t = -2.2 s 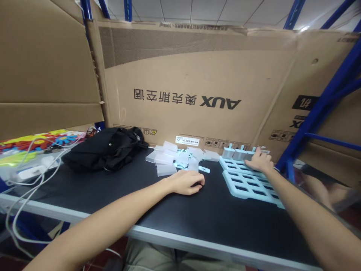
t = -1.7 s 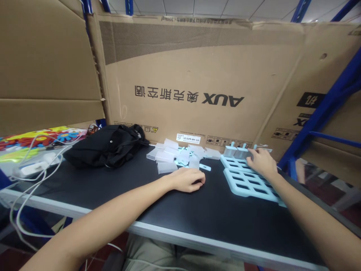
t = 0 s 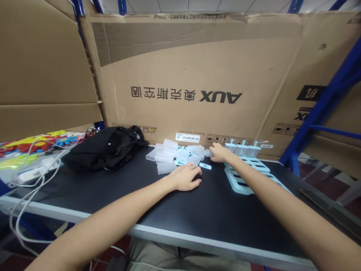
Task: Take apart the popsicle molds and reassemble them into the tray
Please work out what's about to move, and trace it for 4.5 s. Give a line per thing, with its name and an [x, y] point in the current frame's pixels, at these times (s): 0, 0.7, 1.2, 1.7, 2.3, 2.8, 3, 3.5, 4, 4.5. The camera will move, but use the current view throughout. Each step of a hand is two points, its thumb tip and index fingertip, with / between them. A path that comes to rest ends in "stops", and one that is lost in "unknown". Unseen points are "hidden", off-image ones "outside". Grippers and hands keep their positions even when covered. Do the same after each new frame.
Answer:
translucent popsicle mold cup: [208, 153] [212, 153] [213, 156] [215, 158] [212, 167] [205, 172] [200, 173] [201, 157] [184, 157] [182, 152]
light blue slotted mold lid: [205, 166] [207, 168] [210, 178] [201, 180] [200, 181] [202, 181] [200, 181] [188, 157] [177, 147] [178, 141]
light blue slotted mold lid: hidden hidden hidden hidden hidden hidden hidden hidden [189, 169] [198, 172]
left hand: [201, 181]/[201, 176] [203, 180]/[205, 174] [206, 183]/[206, 178] [202, 176]/[203, 177] [194, 184]/[198, 174] [195, 184]/[196, 173] [196, 185]/[194, 172] [196, 169]/[191, 157] [185, 148]/[179, 143] [180, 144]/[174, 142]
right hand: [212, 158]/[210, 152] [210, 157]/[213, 153] [210, 159]/[215, 158] [209, 148]/[217, 149] [213, 170]/[208, 161] [204, 176]/[205, 171] [199, 177]/[200, 171] [200, 164]/[200, 158] [198, 169]/[194, 165] [204, 162]/[204, 158]

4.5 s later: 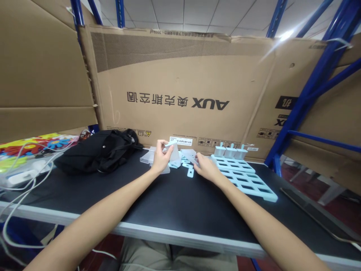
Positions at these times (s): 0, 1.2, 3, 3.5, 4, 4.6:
left hand: [172, 146]/[167, 144] [174, 154]/[170, 147] [167, 151]/[163, 145] [172, 155]/[168, 147] stops
right hand: [196, 164]/[196, 160] [177, 162]/[178, 163] [179, 159]/[175, 156] unknown

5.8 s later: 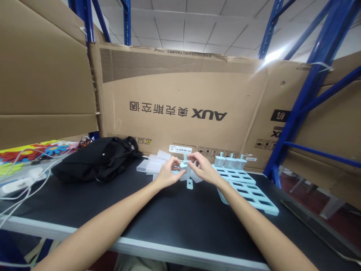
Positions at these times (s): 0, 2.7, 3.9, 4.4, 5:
translucent popsicle mold cup: [185, 173] [247, 168] [242, 168] stops
light blue slotted mold lid: [185, 165] hidden [244, 164] stops
light blue popsicle stick: [185, 158] hidden [246, 161] stops
translucent popsicle mold cup: hidden [206, 173] [197, 178] [192, 182] [192, 165]
light blue slotted mold lid: [190, 184] hidden [191, 192] [192, 192] [181, 162]
left hand: [186, 170]/[181, 164] [190, 192]/[193, 193] [187, 195]/[184, 183] [187, 196]/[184, 183] [185, 167]/[178, 158]
right hand: [188, 162]/[187, 159] [232, 162]/[241, 162] [201, 181]/[197, 174] [195, 184]/[189, 178] [194, 172]/[193, 168]

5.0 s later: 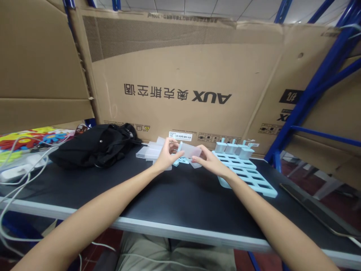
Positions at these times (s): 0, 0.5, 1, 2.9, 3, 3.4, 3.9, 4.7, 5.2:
translucent popsicle mold cup: [191, 151] [175, 152] [177, 152] hidden [238, 155] [236, 155] [235, 157] [233, 154] [232, 152]
light blue slotted mold lid: [180, 148] [178, 143] [179, 144] hidden hidden hidden hidden hidden [233, 147]
left hand: [184, 153]/[177, 145] [177, 147]/[169, 140] [177, 153]/[171, 142] [188, 170]/[190, 165] [187, 170]/[190, 165] [187, 171]/[189, 169] [187, 172]/[189, 172] [184, 168]/[184, 167] [182, 167]/[182, 166]
right hand: [193, 158]/[193, 154] [186, 160]/[185, 157] [182, 146]/[180, 146] unknown

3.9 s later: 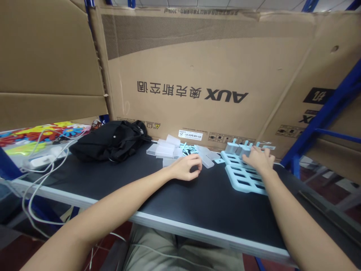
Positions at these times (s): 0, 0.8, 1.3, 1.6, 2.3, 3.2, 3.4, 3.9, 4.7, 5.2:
translucent popsicle mold cup: [212, 155] [212, 155] [212, 155] [212, 155] [212, 155] [211, 158] [211, 159] [211, 151] [208, 157] [205, 168]
left hand: [197, 171]/[200, 171] [194, 167]/[195, 166] [192, 166]/[192, 165] [188, 164]/[193, 163] [191, 163]/[192, 162] [196, 183]/[197, 178] [196, 183]/[198, 177] [197, 183]/[199, 171] [194, 180]/[195, 173] [195, 180]/[193, 170]
right hand: [244, 154]/[249, 150] [242, 152]/[254, 142] [215, 162]/[211, 153] [216, 161]/[213, 153] [215, 161]/[215, 147] [213, 163]/[212, 154] [211, 164]/[211, 156] [211, 152]/[211, 145] [210, 159]/[207, 150] [206, 168]/[201, 159]

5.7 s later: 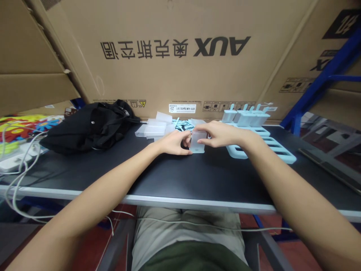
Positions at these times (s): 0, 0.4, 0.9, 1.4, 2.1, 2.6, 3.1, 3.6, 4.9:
translucent popsicle mold cup: [198, 141] [197, 141] [189, 123] [184, 133] [187, 135] [188, 135] [189, 135] [187, 127] [264, 124]
light blue slotted mold lid: [197, 151] [197, 150] [179, 116] [185, 122] [187, 125] [187, 125] [188, 125] [186, 118] [270, 114]
light blue popsicle stick: hidden hidden hidden hidden [196, 110] [192, 114] [188, 120] [187, 112] [276, 108]
left hand: [191, 154]/[187, 145] [192, 155]/[188, 143] [182, 120]/[170, 110] [186, 129]/[177, 118] [187, 134]/[181, 123] [188, 134]/[182, 123] [189, 134]/[182, 123] [187, 127]/[177, 117] [194, 144]/[195, 143]
right hand: [200, 142]/[196, 138] [201, 143]/[197, 140] [198, 130]/[194, 125] [193, 131]/[190, 129] [200, 97]/[198, 95] [194, 105]/[193, 103] [190, 115]/[189, 114] [185, 126]/[187, 118] [263, 117]/[271, 117]

